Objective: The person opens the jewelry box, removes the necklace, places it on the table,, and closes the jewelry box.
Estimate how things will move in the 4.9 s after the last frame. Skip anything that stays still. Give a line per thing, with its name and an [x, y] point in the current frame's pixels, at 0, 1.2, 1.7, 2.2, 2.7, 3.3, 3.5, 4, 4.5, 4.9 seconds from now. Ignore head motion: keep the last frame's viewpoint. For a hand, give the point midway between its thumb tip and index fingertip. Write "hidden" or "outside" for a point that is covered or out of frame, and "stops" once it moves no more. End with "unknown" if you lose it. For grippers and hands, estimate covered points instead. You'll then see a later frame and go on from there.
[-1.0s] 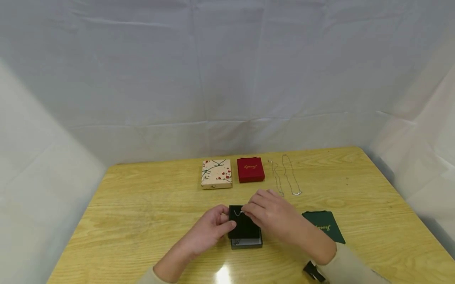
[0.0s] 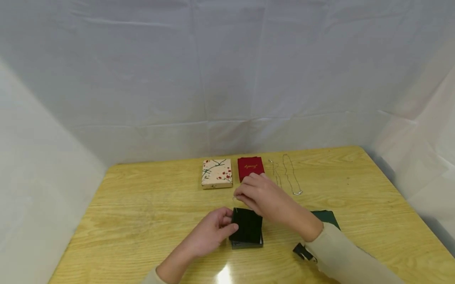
thin silver pendant necklace: [235, 202] [237, 196] [240, 196] [243, 197] [250, 196] [257, 196] stops
right hand: [231, 197] [233, 194] [236, 194] [241, 193] [247, 191] [255, 189] stops

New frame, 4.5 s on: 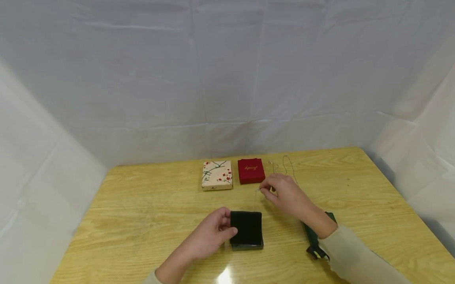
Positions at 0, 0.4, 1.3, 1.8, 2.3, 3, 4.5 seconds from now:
thin silver pendant necklace: [257, 197] [257, 197] [260, 196] [263, 194] [268, 189] [286, 178] hidden
right hand: [254, 190] [254, 189] [258, 188] [263, 183] [269, 175] [292, 162] unknown

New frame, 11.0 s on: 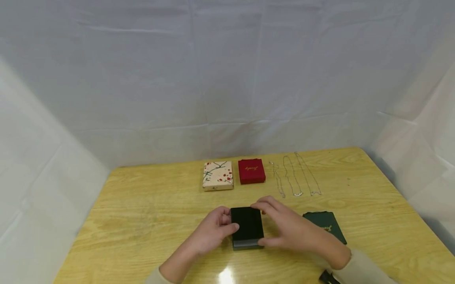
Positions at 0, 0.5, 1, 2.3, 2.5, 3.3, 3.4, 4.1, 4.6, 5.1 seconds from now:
black foam insert: [247, 223] [247, 224] [251, 224] [256, 227] [256, 228] [254, 229] [254, 229] [249, 230] stops
left hand: [230, 217] [230, 217] [227, 213] [229, 227] stops
right hand: [247, 220] [247, 223] [250, 224] [253, 226] [254, 227] [252, 228] [251, 228] [246, 230] stops

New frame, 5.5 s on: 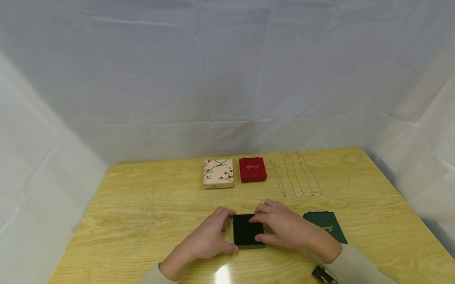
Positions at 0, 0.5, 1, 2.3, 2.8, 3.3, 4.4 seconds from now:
right hand: [246, 228] [245, 228] [245, 227] [278, 215] [292, 217] [303, 221] [309, 227]

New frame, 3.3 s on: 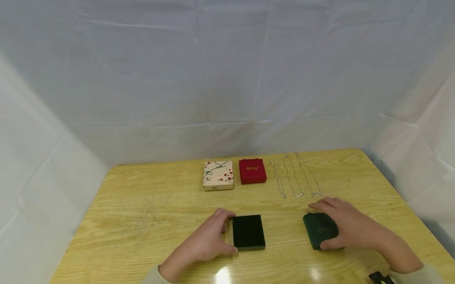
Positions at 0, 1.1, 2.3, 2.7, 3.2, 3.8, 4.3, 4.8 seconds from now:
green box lid with gold lettering: [323, 230] [325, 230] [313, 219] [297, 215] [276, 218] [255, 227] [249, 230] [248, 231]
right hand: [303, 222] [309, 229] [298, 217] [283, 213] [264, 215] [245, 223] [240, 226] [238, 227]

